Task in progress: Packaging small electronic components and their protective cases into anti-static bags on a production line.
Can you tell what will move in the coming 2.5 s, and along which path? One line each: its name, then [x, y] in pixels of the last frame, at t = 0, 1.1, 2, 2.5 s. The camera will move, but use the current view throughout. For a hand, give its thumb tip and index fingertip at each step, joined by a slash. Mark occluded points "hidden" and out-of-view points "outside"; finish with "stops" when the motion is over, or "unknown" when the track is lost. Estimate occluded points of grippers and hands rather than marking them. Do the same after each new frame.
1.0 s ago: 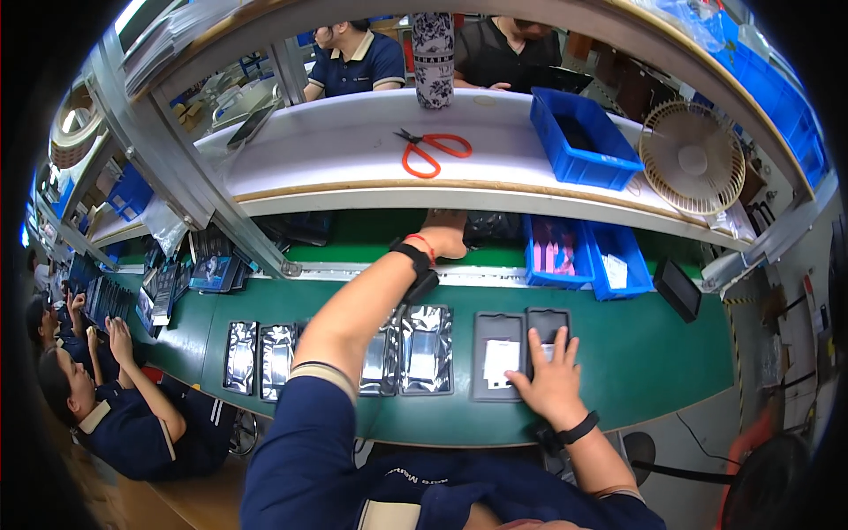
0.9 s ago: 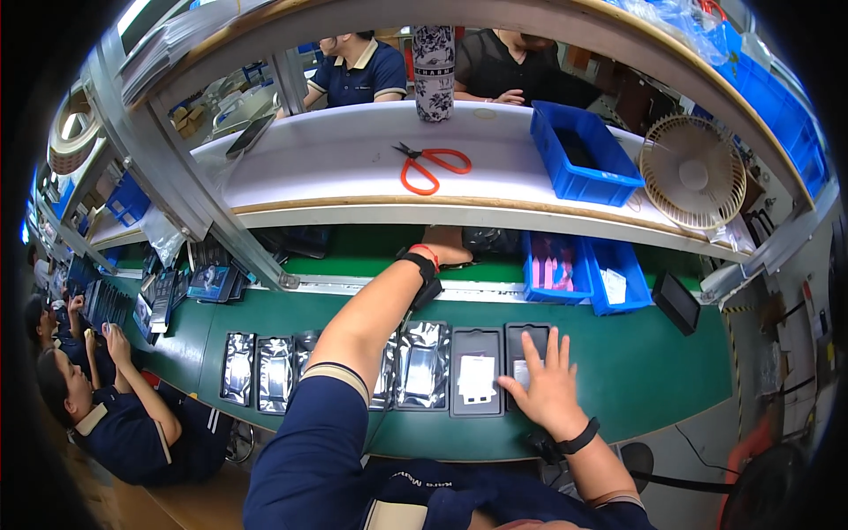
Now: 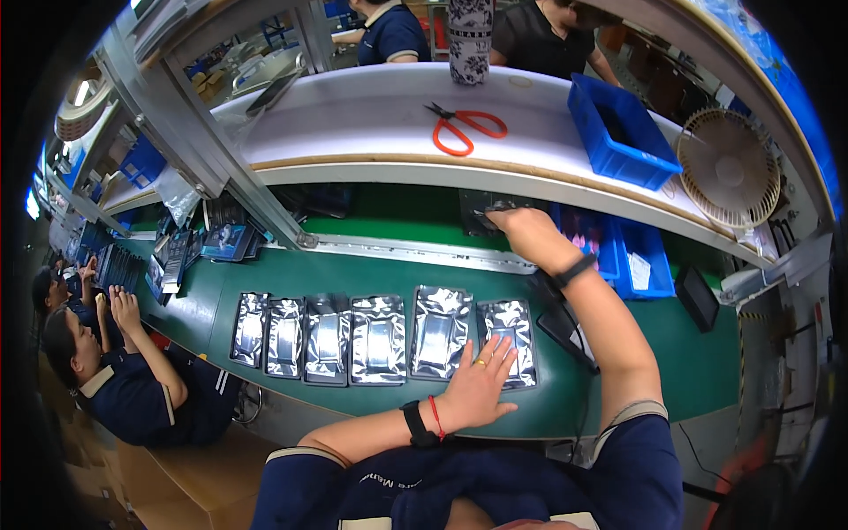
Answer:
silver anti-static bag on tray: [284, 337] [284, 337] [225, 315] hidden
silver anti-static bag on tray: [326, 341] [326, 341] [253, 309] hidden
silver anti-static bag on tray: [378, 341] [378, 341] [284, 308] hidden
silver anti-static bag on tray: [440, 331] [440, 331] [320, 312] hidden
black plastic tray: [507, 346] [516, 342] [364, 338] hidden
black plastic tray: [570, 331] [586, 321] [414, 349] [347, 341]
component in silver anti-static bag: [507, 342] [508, 351] [365, 334] [279, 311]
component in silver anti-static bag: [488, 215] [586, 316] [416, 346] [351, 339]
left hand: [518, 408]/[517, 353] [516, 398]/[523, 353] [290, 346]/[270, 310] [348, 312]/[357, 269]
right hand: [517, 230]/[501, 218] [606, 337]/[604, 320] [416, 366]/[434, 346] [567, 443]/[575, 436]

